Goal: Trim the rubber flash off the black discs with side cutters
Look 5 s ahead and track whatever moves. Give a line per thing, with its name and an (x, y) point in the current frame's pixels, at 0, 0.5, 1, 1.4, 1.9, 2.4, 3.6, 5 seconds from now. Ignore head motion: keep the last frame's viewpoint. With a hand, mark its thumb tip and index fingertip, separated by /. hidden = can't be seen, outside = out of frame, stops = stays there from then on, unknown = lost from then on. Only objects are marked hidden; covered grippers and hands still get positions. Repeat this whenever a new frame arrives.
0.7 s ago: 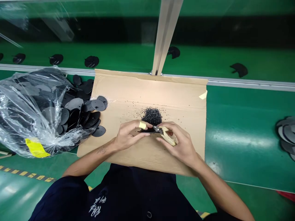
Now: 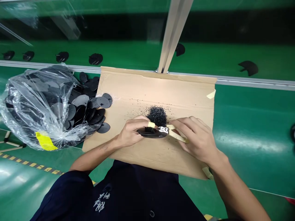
side cutters with yellow taped handles: (172, 132) (170, 134) (170, 135) (172, 133) (183, 127) (191, 133) (195, 135) (195, 135)
black disc with layered rubber pieces: (152, 133) (152, 135) (153, 137) (152, 134) (140, 112) (136, 61) (126, 60) (126, 60)
black disc with layered rubber pieces: (180, 49) (180, 49) (180, 49) (180, 49) hidden hidden hidden (173, 135)
left hand: (154, 130)/(157, 127) (154, 133)/(158, 130) (154, 137)/(160, 132) (150, 130)/(156, 128) (133, 102)/(142, 106) (139, 56)/(137, 52) (158, 48)/(156, 46) (165, 129)/(168, 123)
right hand: (173, 129)/(168, 122) (176, 128)/(168, 124) (178, 130)/(168, 128) (173, 133)/(167, 128) (180, 131)/(180, 119) (189, 139)/(195, 125) (189, 118)/(186, 112) (162, 119)/(160, 110)

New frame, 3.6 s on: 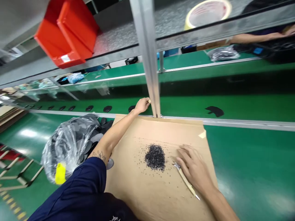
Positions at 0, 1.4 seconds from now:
left hand: (149, 104)/(148, 103) (152, 165)/(155, 159)
right hand: (178, 156)/(176, 150) (150, 155)/(151, 147)

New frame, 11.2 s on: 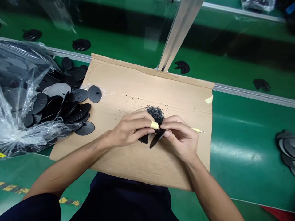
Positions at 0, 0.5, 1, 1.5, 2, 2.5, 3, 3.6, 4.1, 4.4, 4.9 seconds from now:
side cutters with yellow taped handles: (195, 130) (195, 130) (195, 130) (195, 130) (195, 130) (189, 134) (186, 137) (185, 137) (183, 144) (174, 137) (174, 137)
black disc with layered rubber pieces: (153, 137) (154, 131) (155, 132) (155, 131) (151, 126) (151, 120) (153, 122) (152, 124) (153, 127) (150, 121) (152, 131)
left hand: (156, 130)/(158, 130) (151, 127)/(155, 131) (151, 130)/(157, 131) (152, 128)/(156, 130) (160, 131)/(157, 116) (157, 122)/(151, 116) (158, 126)/(153, 118) (158, 127)/(154, 115) (158, 129)/(157, 111) (157, 124)/(154, 112) (158, 132)/(159, 124)
right hand: (162, 130)/(159, 126) (163, 128)/(159, 114) (163, 129)/(158, 117) (163, 127)/(156, 110) (163, 124)/(155, 117) (185, 138)/(183, 127) (174, 137)/(175, 126) (177, 139)/(178, 128) (172, 145)/(172, 132) (165, 125)/(159, 120) (163, 125)/(163, 123)

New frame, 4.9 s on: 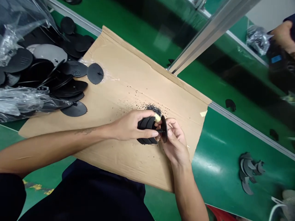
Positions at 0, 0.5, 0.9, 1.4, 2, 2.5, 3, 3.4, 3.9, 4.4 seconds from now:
side cutters with yellow taped handles: (172, 141) (172, 141) (172, 141) (172, 141) (172, 141) (187, 155) (204, 213) outside outside outside
black disc with layered rubber pieces: (151, 130) (150, 130) (149, 131) (150, 128) (156, 137) (160, 161) (166, 170) (172, 181) (174, 172) (166, 168)
left hand: (158, 132)/(160, 125) (157, 131)/(158, 126) (157, 134)/(157, 128) (158, 133)/(158, 122) (156, 136)/(163, 128) (164, 163)/(163, 157) (195, 189)/(184, 180) (187, 190)/(177, 179) (175, 164)/(172, 162) (174, 159)/(169, 157)
right hand: (166, 127)/(163, 124) (164, 128)/(162, 123) (165, 132)/(164, 117) (166, 133)/(158, 114) (170, 128)/(157, 122) (185, 157)/(183, 150) outside/(190, 182) outside/(242, 193) outside outside/(219, 216)

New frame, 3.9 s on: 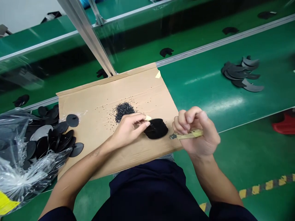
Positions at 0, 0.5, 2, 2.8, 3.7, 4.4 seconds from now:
side cutters with yellow taped handles: (185, 134) (179, 133) (176, 146) (181, 131) (181, 128) hidden
black disc with layered rubber pieces: (155, 128) (155, 131) (158, 130) (166, 131) (161, 133) (161, 135)
left hand: (149, 122)/(150, 124) (152, 121)/(152, 123) (148, 134)/(153, 137) (152, 136)/(155, 138) (151, 137)/(156, 139) (151, 145)/(151, 145)
right hand: (201, 107)/(189, 123) (202, 109)/(185, 125) (167, 137)/(162, 138) (187, 120)/(179, 133) (186, 119)/(180, 132) (181, 133)/(176, 143)

